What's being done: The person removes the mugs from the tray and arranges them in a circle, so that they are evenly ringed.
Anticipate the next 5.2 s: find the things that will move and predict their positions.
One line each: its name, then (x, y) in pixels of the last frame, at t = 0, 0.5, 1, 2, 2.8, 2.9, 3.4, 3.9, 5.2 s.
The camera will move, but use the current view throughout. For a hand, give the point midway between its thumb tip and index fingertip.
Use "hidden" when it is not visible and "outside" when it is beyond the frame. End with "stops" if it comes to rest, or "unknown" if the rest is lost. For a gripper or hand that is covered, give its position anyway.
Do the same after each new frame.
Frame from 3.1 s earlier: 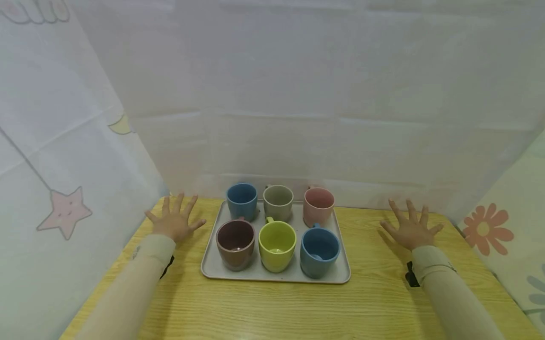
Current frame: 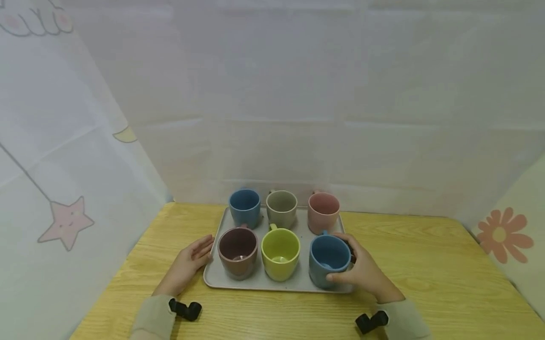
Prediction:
blue mug: (329, 261) (349, 249) (373, 231) (399, 217) stops
right hand: (323, 254) (345, 240) (373, 220) (397, 206) (402, 210) (403, 210) (406, 207) (370, 216) (319, 207)

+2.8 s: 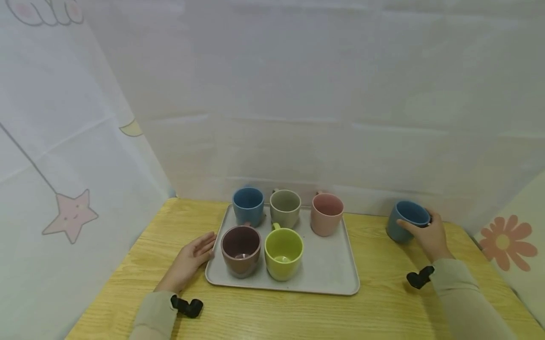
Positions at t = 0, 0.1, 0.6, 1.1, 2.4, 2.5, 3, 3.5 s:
right hand: (406, 213) (406, 214) (409, 211) (374, 218) (323, 208) (322, 209) (323, 215) unknown

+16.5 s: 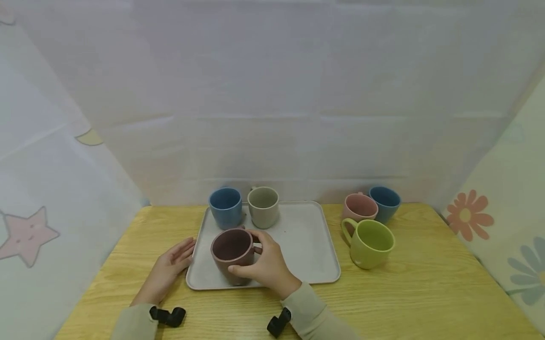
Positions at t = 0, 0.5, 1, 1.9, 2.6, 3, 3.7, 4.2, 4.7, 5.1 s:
brown mug: (233, 255) (255, 245) (297, 227) (377, 201) (419, 204) (424, 214) (415, 225) stops
right hand: (229, 248) (252, 240) (295, 223) (378, 197) (421, 200) (424, 208) (413, 217) (411, 218) (412, 217) (419, 216)

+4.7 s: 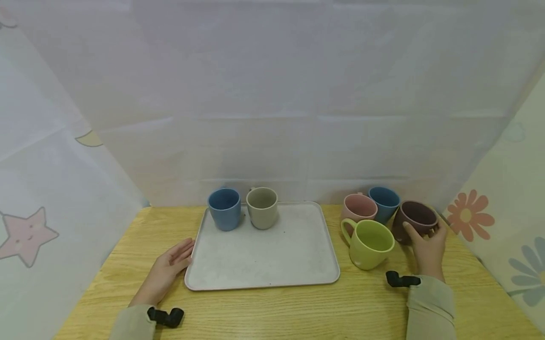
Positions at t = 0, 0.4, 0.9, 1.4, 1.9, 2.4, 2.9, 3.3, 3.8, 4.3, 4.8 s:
light gray mug: (262, 208) (262, 208) (262, 208) (262, 208) (262, 208) (262, 208) (262, 207) (263, 207) (263, 208) (270, 217) (285, 224)
right hand: (412, 218) (419, 216) (414, 197) (358, 196) (303, 210) (270, 207) (260, 202) (257, 200) (258, 201) (264, 210) (280, 216)

